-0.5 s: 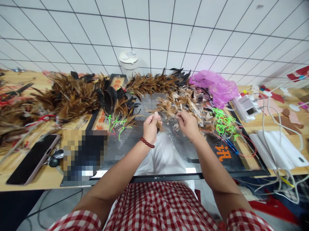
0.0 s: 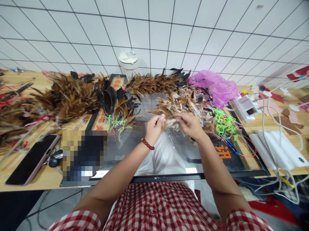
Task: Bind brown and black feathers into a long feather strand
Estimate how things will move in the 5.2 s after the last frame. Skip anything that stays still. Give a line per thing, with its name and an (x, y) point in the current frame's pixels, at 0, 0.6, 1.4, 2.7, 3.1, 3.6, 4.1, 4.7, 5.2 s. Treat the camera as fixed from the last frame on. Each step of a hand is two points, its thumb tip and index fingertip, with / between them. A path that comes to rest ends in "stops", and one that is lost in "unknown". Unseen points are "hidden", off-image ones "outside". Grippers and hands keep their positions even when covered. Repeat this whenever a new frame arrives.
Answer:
left hand: (165, 117)/(166, 121) (169, 121)/(170, 125) (170, 118)/(169, 123) (158, 111)/(159, 119) (158, 112)/(158, 118) (168, 120)/(168, 126) (167, 116)/(165, 123) (168, 116)/(166, 122) (170, 119)/(168, 125)
right hand: (178, 120)/(173, 116) (171, 121)/(170, 123) (173, 121)/(172, 124) (173, 123)/(172, 122) (174, 126)/(171, 125) (171, 125)/(169, 124) (169, 122)/(168, 123) (171, 122)/(167, 117) (173, 123)/(170, 126)

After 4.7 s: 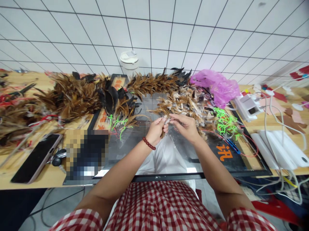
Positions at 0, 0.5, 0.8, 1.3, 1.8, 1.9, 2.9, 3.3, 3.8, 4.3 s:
small bunch of brown feathers: (164, 127) (166, 125) (168, 127) (158, 122) (154, 120) (155, 121) (167, 122) (164, 123) (165, 124) (169, 128)
left hand: (169, 116)/(167, 121) (171, 119)/(168, 124) (172, 122)/(171, 128) (161, 112)/(161, 117) (155, 109)/(155, 115) (155, 109)/(156, 115) (168, 121)/(170, 124) (166, 117)/(167, 122) (166, 117)/(168, 122) (173, 121)/(172, 127)
right hand: (172, 121)/(168, 117) (173, 122)/(171, 125) (174, 121)/(172, 123) (165, 133)/(166, 126) (169, 122)/(170, 119) (170, 122)/(170, 120) (175, 119)/(170, 119) (173, 118)/(171, 115) (174, 118)/(172, 121) (174, 118)/(172, 121)

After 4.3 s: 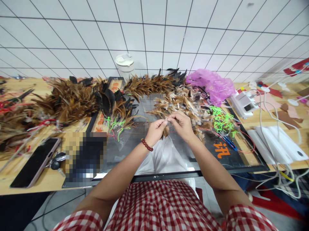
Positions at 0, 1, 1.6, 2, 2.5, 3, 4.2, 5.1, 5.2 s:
small bunch of brown feathers: (166, 128) (163, 128) (164, 131) (163, 130) (164, 130) (164, 128) (162, 129) (161, 133) (161, 132)
neon green string: hidden hidden hidden hidden (231, 116) (220, 113) (174, 123) (172, 127) (172, 126)
right hand: (170, 118)/(168, 120) (180, 111)/(181, 116) (199, 146)/(199, 150) (216, 126)/(216, 127) (233, 114)/(232, 113) (220, 108)/(217, 109) (206, 114)/(203, 112) (192, 115)/(190, 107) (185, 118)/(180, 110)

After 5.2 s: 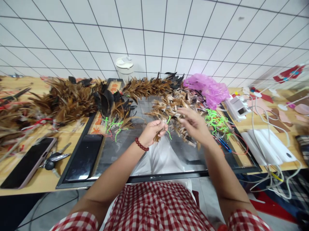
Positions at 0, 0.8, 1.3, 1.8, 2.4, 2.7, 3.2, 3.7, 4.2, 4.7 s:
neon green string: (169, 127) (169, 136) (165, 137) (164, 136) (166, 132) (166, 132) (166, 132) (168, 135) (170, 134) (167, 125)
left hand: (167, 124)/(166, 128) (170, 128)/(167, 133) (165, 129)/(163, 136) (166, 127)/(164, 134) (169, 123)/(166, 129) (169, 123)/(166, 129) (169, 123)/(166, 130) (172, 127)/(169, 134) (171, 126)/(168, 131) (166, 124)/(163, 130)
right hand: (181, 120)/(177, 112) (167, 128)/(162, 123) (163, 128)/(163, 126) (167, 122)/(168, 125) (167, 124)/(162, 120) (168, 124)/(163, 118) (168, 124)/(164, 116) (168, 126)/(163, 122) (168, 122)/(167, 124) (175, 122)/(172, 124)

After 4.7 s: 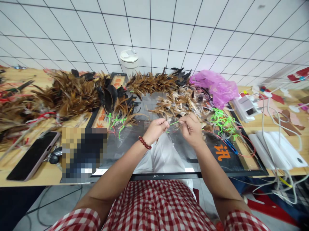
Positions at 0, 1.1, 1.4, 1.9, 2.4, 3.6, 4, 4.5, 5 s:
small bunch of brown feathers: (165, 126) (166, 138) (168, 146) (165, 126) (170, 126) (172, 128) (172, 126) stops
neon green string: (173, 124) (173, 133) (177, 137) (168, 127) (172, 124) (174, 125) (173, 124) (172, 123) (170, 121)
left hand: (171, 122)/(168, 128) (179, 132)/(174, 137) (185, 140)/(178, 144) (171, 122)/(166, 127) (173, 127)/(171, 131) (175, 125)/(169, 133) (176, 129)/(174, 135) (176, 125)/(170, 134) (175, 123)/(171, 133)
right hand: (181, 121)/(178, 123) (174, 123)/(171, 126) (171, 126)/(168, 128) (171, 129)/(170, 132) (176, 124)/(173, 124) (175, 122)/(177, 125) (174, 124)/(173, 126) (174, 124)/(171, 124) (174, 123)/(173, 127)

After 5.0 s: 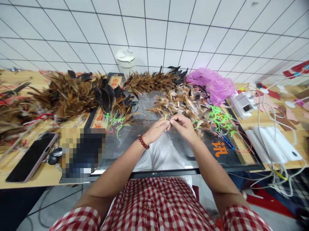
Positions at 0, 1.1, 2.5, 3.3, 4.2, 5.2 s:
left hand: (171, 121)/(168, 131) (169, 121)/(167, 124) (170, 118)/(167, 118) (168, 120)/(166, 119) (167, 119)/(166, 120) (161, 119)/(160, 120)
right hand: (171, 121)/(169, 125) (168, 126)/(168, 118) (172, 120)/(169, 120) (169, 122)/(165, 118) (172, 120)/(170, 121) (170, 123)/(169, 123)

